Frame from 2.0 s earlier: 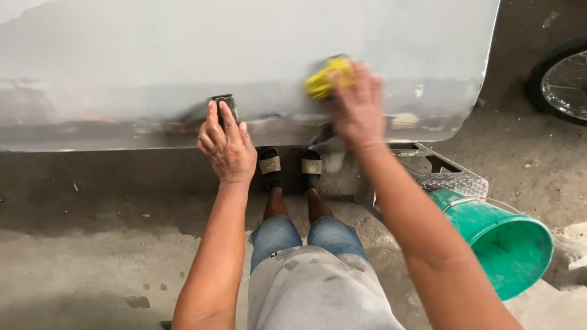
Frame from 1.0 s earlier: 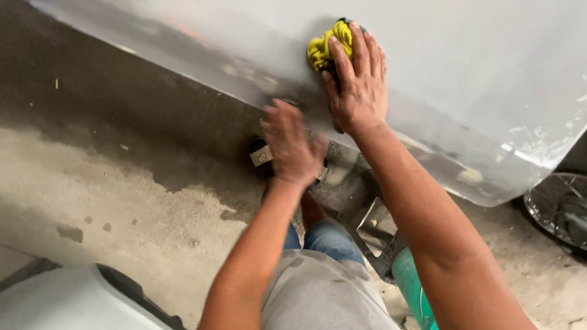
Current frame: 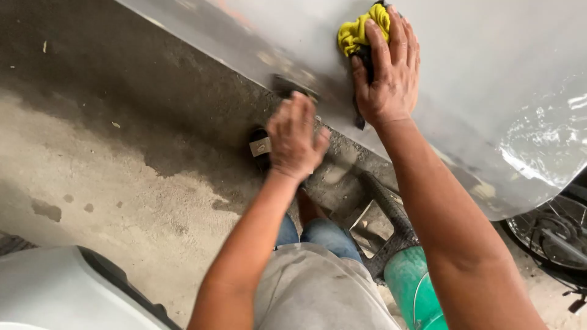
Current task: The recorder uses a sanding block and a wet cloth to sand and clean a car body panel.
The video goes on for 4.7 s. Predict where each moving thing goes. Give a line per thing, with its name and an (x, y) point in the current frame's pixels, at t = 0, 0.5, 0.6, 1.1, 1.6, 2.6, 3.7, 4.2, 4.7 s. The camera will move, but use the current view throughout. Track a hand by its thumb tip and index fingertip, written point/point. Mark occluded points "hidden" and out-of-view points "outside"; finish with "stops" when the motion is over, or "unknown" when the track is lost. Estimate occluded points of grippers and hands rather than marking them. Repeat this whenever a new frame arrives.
black sanding block: (294, 89) (305, 106) (339, 129) (331, 130) (321, 123) (264, 96) (262, 92) (281, 99) (276, 99)
yellow and dark grey cloth: (364, 35) (365, 42) (367, 42) (364, 44) stops
left hand: (324, 129)/(311, 99) (339, 141)/(320, 106) (351, 164)/(341, 129) (348, 167)/(339, 134) (339, 155)/(325, 123) (297, 117)/(267, 90) (303, 118)/(264, 90) (322, 127)/(288, 95) (317, 127)/(283, 96)

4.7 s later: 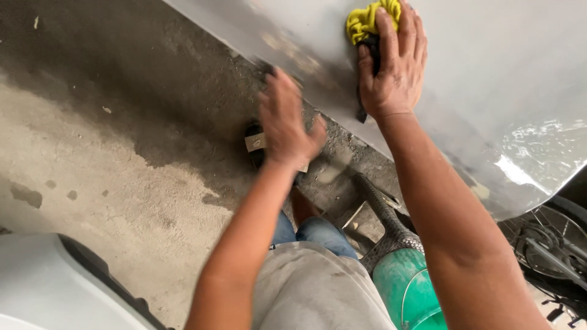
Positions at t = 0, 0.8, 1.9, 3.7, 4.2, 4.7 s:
black sanding block: (277, 77) (245, 56) (216, 37) (231, 49) (219, 42) (229, 35)
yellow and dark grey cloth: (372, 27) (379, 31) outside hidden (311, 3) hidden
left hand: (318, 110)/(285, 74) (286, 83)/(247, 48) (269, 73)/(220, 29) (285, 94)/(253, 57) (278, 80)/(237, 45) (297, 88)/(256, 45)
right hand: (364, 49)/(380, 11) (374, 54)/(384, 24) (274, 25)/outside unknown

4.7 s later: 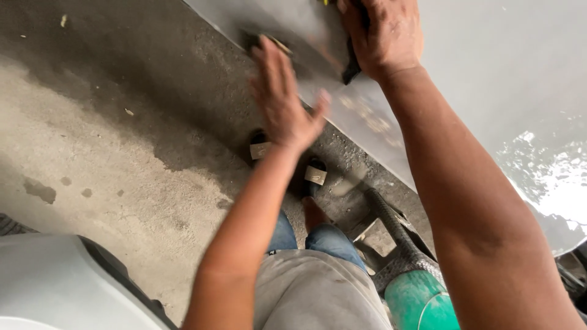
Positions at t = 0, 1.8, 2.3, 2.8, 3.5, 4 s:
black sanding block: (267, 46) (245, 33) (245, 54) (245, 51) (318, 119) (330, 119)
yellow and dark grey cloth: hidden hidden hidden (357, 19) (334, 2) outside
left hand: (330, 99)/(293, 56) (295, 80)/(259, 41) (297, 94)/(264, 59) (292, 88)/(256, 55) (336, 153)/(313, 112) (345, 157)/(333, 117)

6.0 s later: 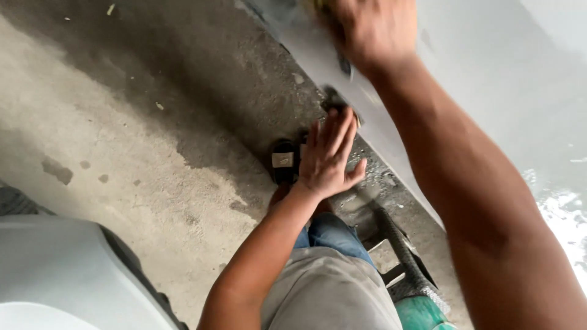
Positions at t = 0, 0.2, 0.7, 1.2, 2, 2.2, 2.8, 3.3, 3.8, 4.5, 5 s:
black sanding block: (341, 106) (317, 73) (388, 117) (432, 130) (474, 89) (477, 150) (385, 95) (384, 98) (367, 82) (452, 175) (429, 141)
yellow and dark grey cloth: hidden (400, 94) (526, 118) (521, 116) (570, 157) (572, 155) (571, 153) (573, 154) (571, 154) (561, 157) (567, 156)
left hand: (360, 153)/(342, 111) (340, 118)/(319, 75) (388, 159)/(389, 115) (423, 160)/(430, 122) (483, 143)/(477, 95) (462, 190)/(472, 150) (414, 147)/(394, 103) (412, 144)/(392, 103) (403, 132)/(380, 89) (456, 220)/(447, 173) (440, 192)/(433, 145)

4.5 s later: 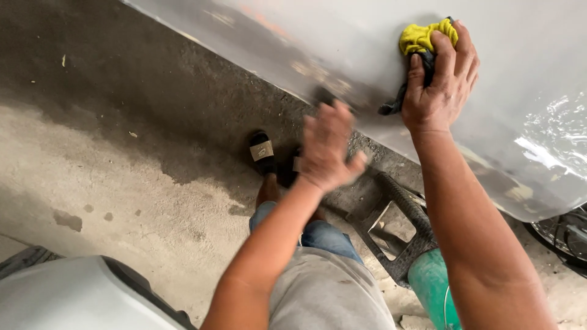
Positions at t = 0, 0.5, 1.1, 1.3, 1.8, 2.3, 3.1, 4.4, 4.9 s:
black sanding block: (334, 101) (287, 72) outside (214, 16) outside outside outside (228, 16) (232, 25)
yellow and dark grey cloth: (426, 43) (431, 40) (393, 11) outside (202, 9) outside (402, 19) (460, 48) (461, 53)
left hand: (356, 146)/(328, 101) (324, 120)/(292, 75) (191, 26)/outside (245, 73)/(217, 21) (141, 1)/outside (237, 29)/outside (336, 34)/outside (269, 60)/(243, 18) (270, 68)/(253, 34)
right hand: (417, 59)/(434, 38) (422, 58)/(437, 36) (377, 29)/(394, 2) outside (219, 28)/(202, 6) outside (394, 25)/(413, 8) (447, 56)/(467, 38) (449, 61)/(469, 42)

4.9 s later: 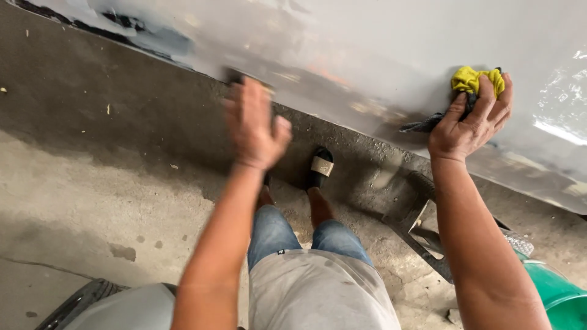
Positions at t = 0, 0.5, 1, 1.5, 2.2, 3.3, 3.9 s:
black sanding block: (249, 83) (227, 78) (142, 42) (319, 108) (284, 102) (237, 92) (331, 125)
yellow and dark grey cloth: (475, 86) (434, 87) (198, 56) (400, 127) (393, 136) stops
left hand: (288, 118)/(268, 86) (263, 109)/(243, 79) (182, 76)/(150, 44) (326, 141)/(321, 109) (311, 138)/(298, 111) (238, 91)/(231, 94) (335, 126)/(335, 140)
right hand: (463, 94)/(482, 76) (419, 95)/(445, 78) (222, 88)/(197, 66) (393, 148)/(393, 122) (389, 153)/(390, 132) (392, 155)/(391, 134) (393, 156)/(392, 135)

